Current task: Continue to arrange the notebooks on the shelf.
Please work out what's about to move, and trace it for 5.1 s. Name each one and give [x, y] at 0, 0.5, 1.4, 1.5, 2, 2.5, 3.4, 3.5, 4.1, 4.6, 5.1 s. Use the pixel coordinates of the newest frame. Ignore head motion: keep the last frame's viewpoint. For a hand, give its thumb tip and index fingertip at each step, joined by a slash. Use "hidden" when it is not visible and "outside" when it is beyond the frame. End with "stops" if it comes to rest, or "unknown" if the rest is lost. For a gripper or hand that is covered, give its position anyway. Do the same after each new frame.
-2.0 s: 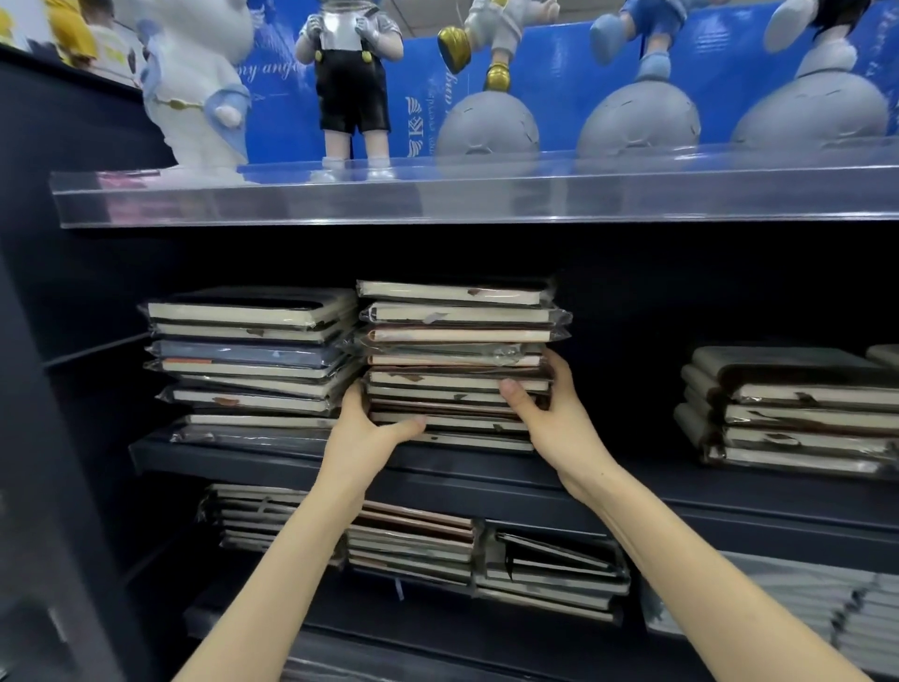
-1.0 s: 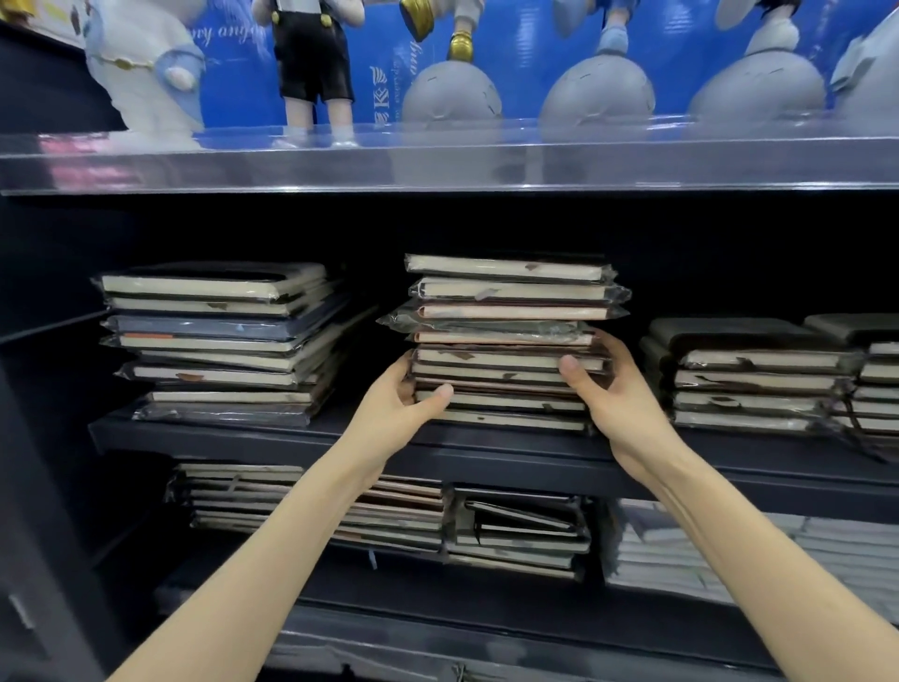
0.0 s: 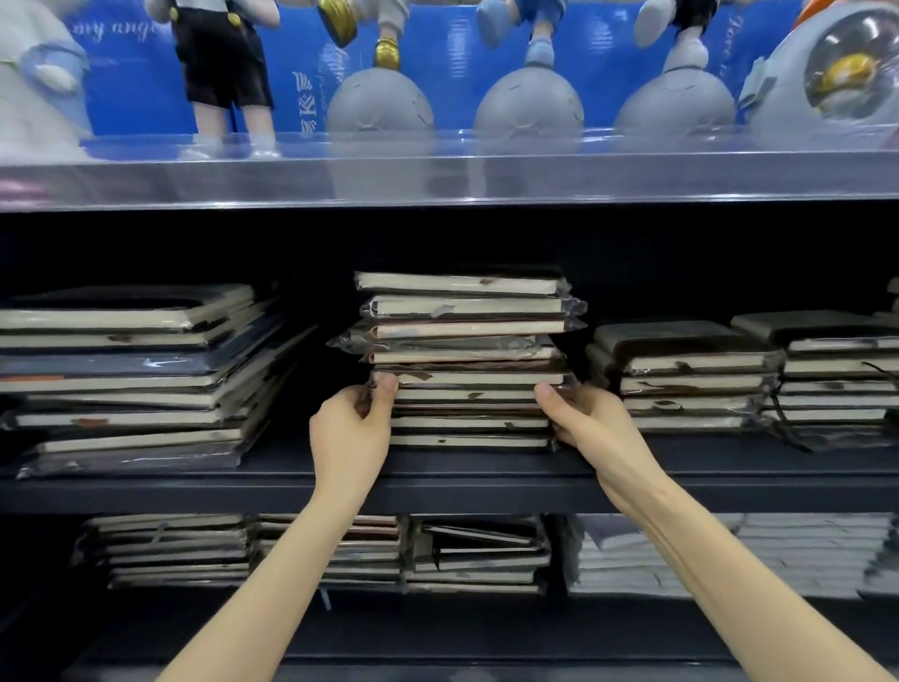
left hand: [391, 368]/[387, 398] [405, 446]/[394, 409] [405, 391]/[390, 407] [403, 389]/[397, 424] [408, 415]/[394, 397] [397, 417]/[395, 422] [391, 392]/[397, 381] [392, 390]/[396, 385] [391, 394]/[389, 381] [400, 375]/[404, 362] [400, 377]/[390, 348]
right hand: [534, 384]/[525, 391] [513, 440]/[521, 399] [527, 399]/[529, 386] [530, 399]/[535, 388] [532, 418]/[540, 380] [529, 425]/[537, 400] [543, 390]/[556, 346] [546, 390]/[555, 346] [553, 377]/[553, 346] [523, 379]/[550, 334] [533, 380]/[543, 345]

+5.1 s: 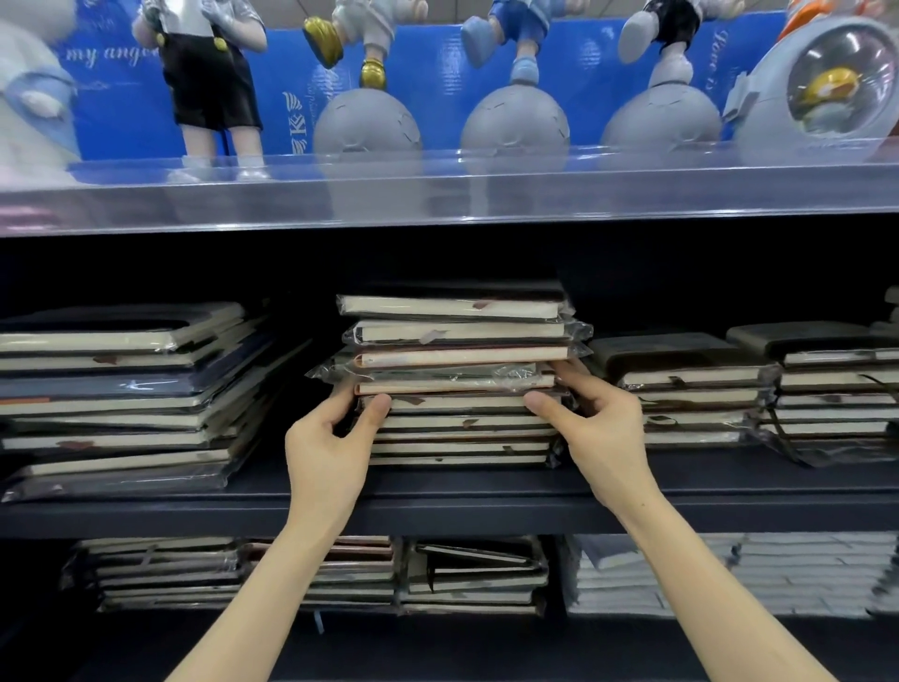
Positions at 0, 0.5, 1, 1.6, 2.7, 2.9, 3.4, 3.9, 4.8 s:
left hand: [387, 396]/[378, 365] [383, 384]/[379, 372] [397, 370]/[351, 337] [376, 359]/[363, 341] [386, 362]/[370, 338] [390, 360]/[360, 332] [390, 343]/[365, 306] [385, 322]/[337, 279] [334, 334]/[344, 318]
right hand: [522, 396]/[533, 361] [528, 396]/[545, 355] [507, 394]/[532, 343] [508, 386]/[540, 336] [529, 346]/[544, 345] [534, 351]/[540, 341] [519, 344]/[552, 298] [536, 312]/[552, 267] [571, 323]/[578, 290]

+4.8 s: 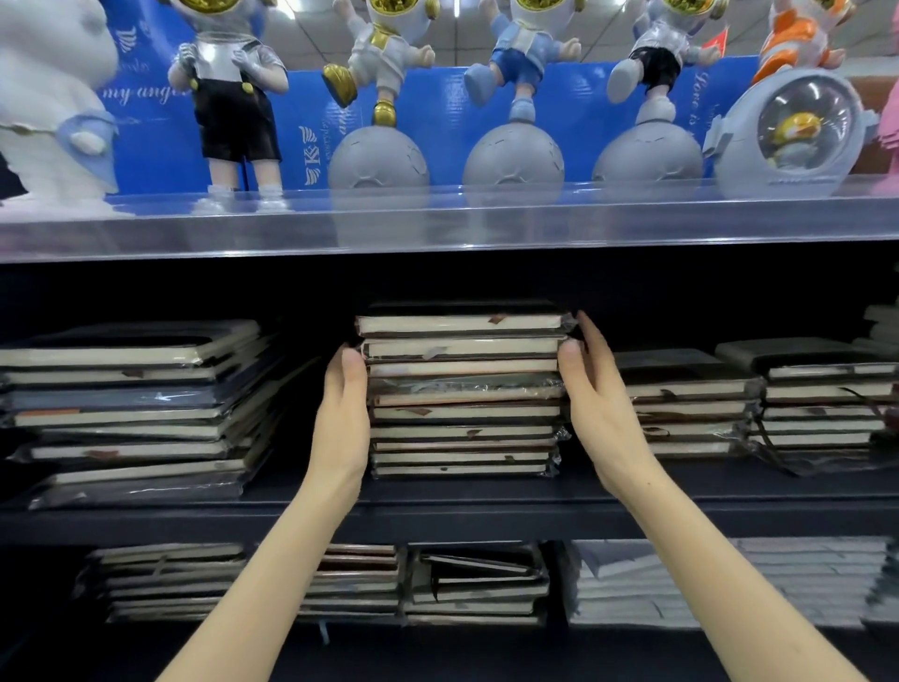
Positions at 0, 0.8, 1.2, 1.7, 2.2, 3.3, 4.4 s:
left hand: [348, 350]/[355, 335] [381, 392]/[402, 388] [386, 392]/[397, 379] [389, 392]/[400, 381] [389, 394]/[397, 373] [377, 324]/[374, 296] [371, 380]/[414, 388]
right hand: [567, 340]/[573, 309] [560, 383]/[539, 371] [545, 379]/[539, 356] [544, 388]/[538, 363] [547, 384]/[532, 374] [546, 325]/[538, 297] [559, 377]/[560, 355]

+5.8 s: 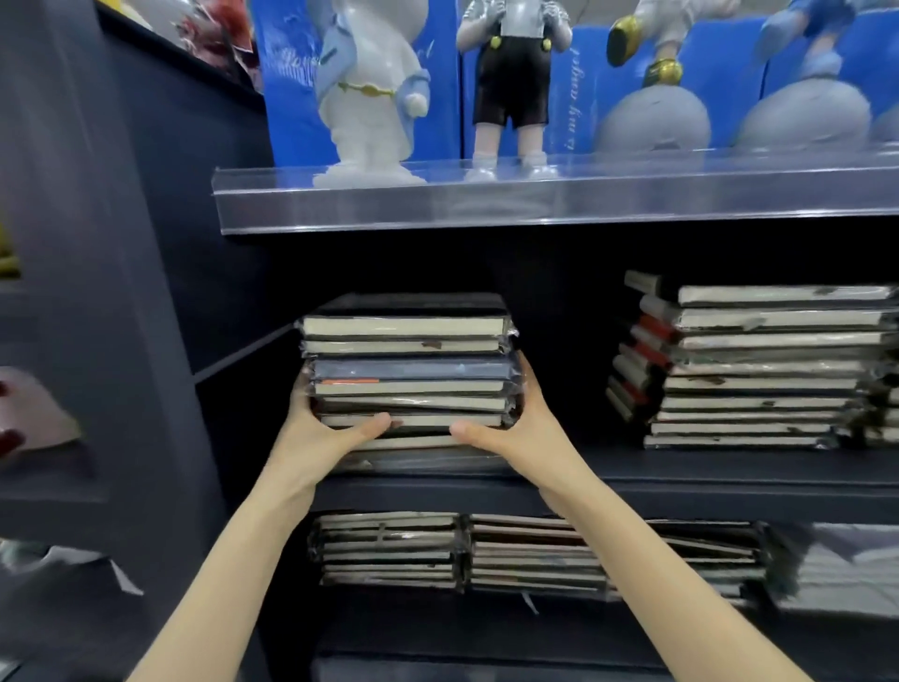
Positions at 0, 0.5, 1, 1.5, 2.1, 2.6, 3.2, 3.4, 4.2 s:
stack of wrapped notebooks with one blue notebook: [410, 388] [434, 387] [501, 381] [501, 381] [498, 381] [501, 380] [499, 378] stops
left hand: [397, 417]/[338, 368] [415, 440]/[384, 393] [470, 410]/[433, 365] [450, 364]/[418, 313] [449, 346]/[416, 306] [428, 311]/[402, 284] [410, 316]/[406, 291] [400, 333]/[402, 308] [431, 388]/[424, 363]
right hand: [444, 429]/[500, 345] [470, 446]/[498, 376] [553, 403]/[591, 338] [548, 367]/[578, 325] [559, 323]/[587, 285] [570, 314]/[575, 285] [565, 330]/[579, 289] [582, 331]/[598, 296] [567, 395]/[584, 345]

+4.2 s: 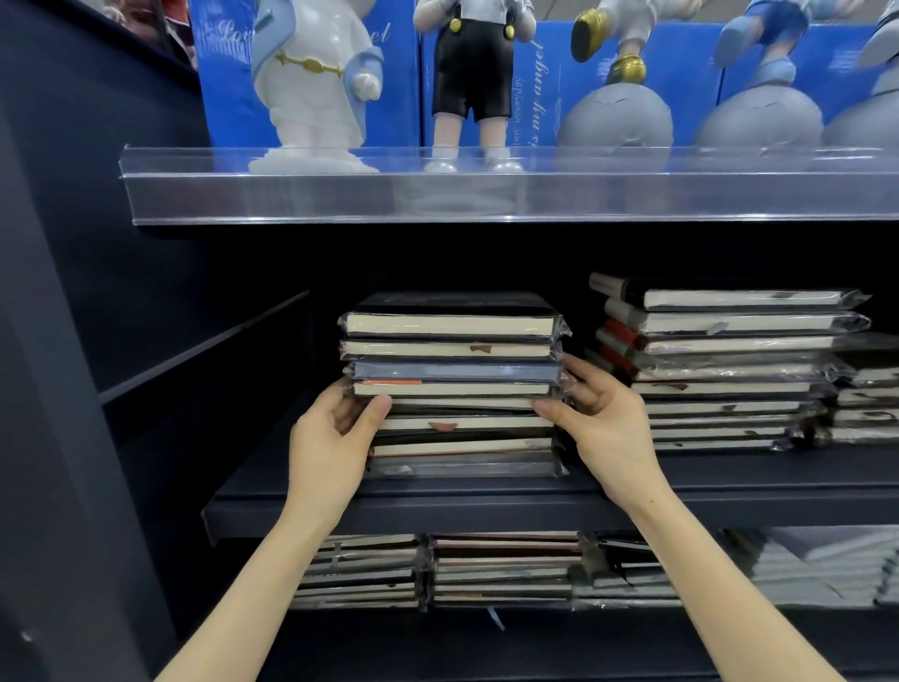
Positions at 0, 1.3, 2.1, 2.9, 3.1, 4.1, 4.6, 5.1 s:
left hand: [388, 399]/[380, 371] [412, 421]/[366, 378] [410, 401]/[356, 353] [357, 359]/[366, 338] [358, 357]/[359, 335] [411, 389]/[388, 363] [386, 387]/[393, 370] [389, 435]/[388, 404]
right hand: [532, 404]/[549, 351] [529, 403]/[546, 356] [532, 403]/[542, 365] [545, 392]/[555, 352] [540, 392]/[557, 348] [543, 390]/[567, 350] [543, 397]/[555, 354] [528, 434]/[536, 400]

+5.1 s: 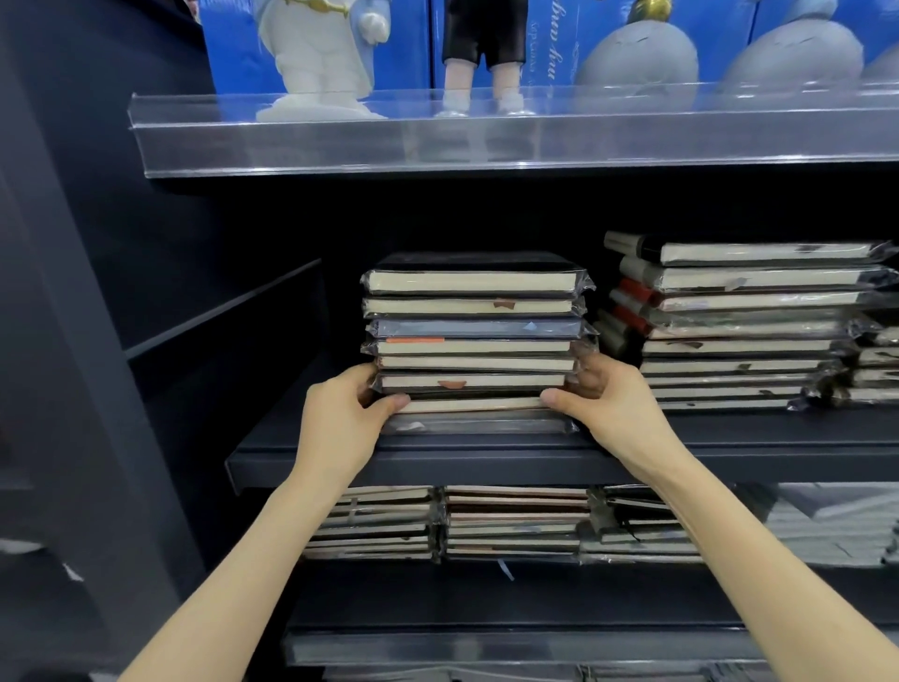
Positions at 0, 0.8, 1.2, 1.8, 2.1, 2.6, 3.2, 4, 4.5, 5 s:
left hand: [402, 393]/[401, 363] [402, 375]/[384, 358] [403, 372]/[385, 356] [415, 399]/[394, 389] [417, 400]/[395, 396] [401, 378]/[397, 369] [402, 372]/[385, 341] [411, 378]/[391, 345] [384, 336]/[402, 339] [374, 327]/[395, 323]
right hand: [539, 393]/[548, 358] [545, 374]/[551, 354] [546, 371]/[551, 355] [533, 393]/[566, 347] [535, 392]/[566, 351] [543, 370]/[549, 389] [548, 374]/[562, 346] [541, 366]/[537, 381] [559, 320]/[551, 298] [563, 313]/[561, 292]

